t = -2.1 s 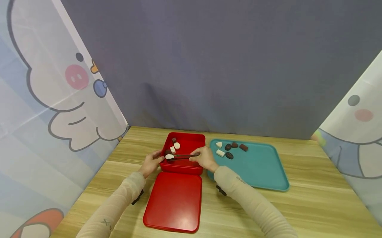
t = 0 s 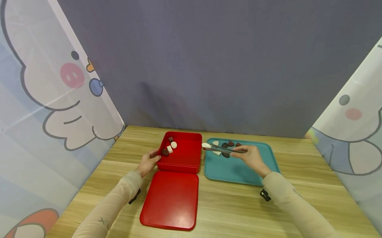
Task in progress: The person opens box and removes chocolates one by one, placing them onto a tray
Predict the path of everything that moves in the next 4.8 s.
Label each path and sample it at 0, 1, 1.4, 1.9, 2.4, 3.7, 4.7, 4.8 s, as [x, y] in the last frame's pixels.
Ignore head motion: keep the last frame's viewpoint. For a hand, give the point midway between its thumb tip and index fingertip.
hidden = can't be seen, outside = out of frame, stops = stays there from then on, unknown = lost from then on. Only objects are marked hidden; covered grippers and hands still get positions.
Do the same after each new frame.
metal tongs: [226, 149] [244, 151] [248, 152] [251, 155] [252, 156] [252, 155] [226, 143] [223, 143]
white oval chocolate: [206, 145] [224, 146] [229, 147] [234, 150] stops
right hand: [233, 154] [251, 156] [256, 157] [260, 160] [260, 161] [260, 160] [233, 148] [229, 148]

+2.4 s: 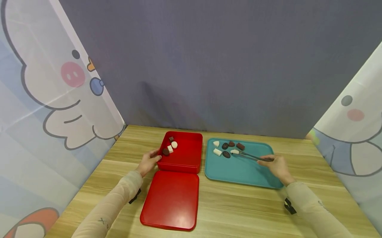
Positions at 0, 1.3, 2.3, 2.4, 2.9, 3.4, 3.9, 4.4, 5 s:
metal tongs: [252, 157] [253, 156] [227, 143] [224, 143] [211, 144] [198, 145] [189, 145] [186, 145] [186, 146]
right hand: [261, 162] [261, 161] [234, 148] [230, 148] [216, 149] [202, 150] [194, 148] [190, 149] [189, 149]

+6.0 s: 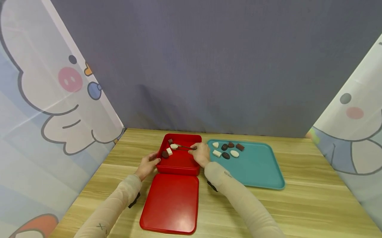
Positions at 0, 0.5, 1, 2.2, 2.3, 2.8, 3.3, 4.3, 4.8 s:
metal tongs: [186, 148] [185, 148] [187, 149] [213, 151] [216, 151] [232, 154] [245, 157] [262, 158] [264, 159]
white oval chocolate: [174, 146] [173, 146] [173, 146] [195, 147] [198, 147] [213, 148] [225, 149] [241, 149] [244, 152]
right hand: [188, 151] [188, 152] [191, 153] [219, 157] [223, 157] [239, 160] [253, 162] [271, 163] [273, 165]

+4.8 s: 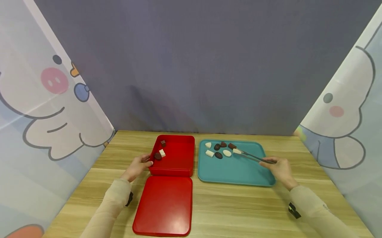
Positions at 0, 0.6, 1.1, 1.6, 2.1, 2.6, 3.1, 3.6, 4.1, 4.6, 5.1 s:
metal tongs: [255, 157] [255, 159] [255, 158] [256, 157] [253, 154] [237, 146] [222, 140] [203, 141] [192, 143] [182, 142] [176, 145]
right hand: [264, 163] [264, 165] [265, 166] [267, 164] [264, 159] [245, 151] [229, 144] [209, 145] [196, 147] [186, 146] [178, 148]

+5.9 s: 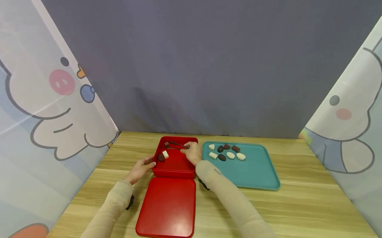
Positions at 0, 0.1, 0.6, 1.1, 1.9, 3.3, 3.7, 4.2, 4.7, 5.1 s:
metal tongs: [178, 147] [178, 146] [178, 146] [178, 146] [184, 144] [211, 145] [224, 145] [240, 146] [254, 148] [262, 151]
brown square chocolate: [167, 143] [167, 143] [167, 144] [166, 143] [170, 140] [194, 140] [205, 139] [221, 139] [235, 141] [244, 143]
right hand: [180, 149] [180, 149] [179, 150] [180, 150] [188, 147] [217, 150] [231, 150] [247, 151] [262, 153] [270, 156]

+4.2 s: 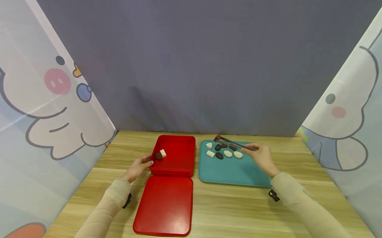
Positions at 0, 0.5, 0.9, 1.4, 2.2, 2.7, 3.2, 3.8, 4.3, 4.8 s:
metal tongs: [237, 145] [251, 147] [258, 149] [262, 152] [262, 153] [261, 151] [259, 147] [247, 144] [228, 143] [213, 145]
brown square chocolate: [218, 138] [232, 139] [240, 141] [245, 144] stops
right hand: [244, 149] [259, 151] [267, 154] [272, 157] [272, 160] [270, 157] [269, 153] [256, 149] [237, 149] [220, 149]

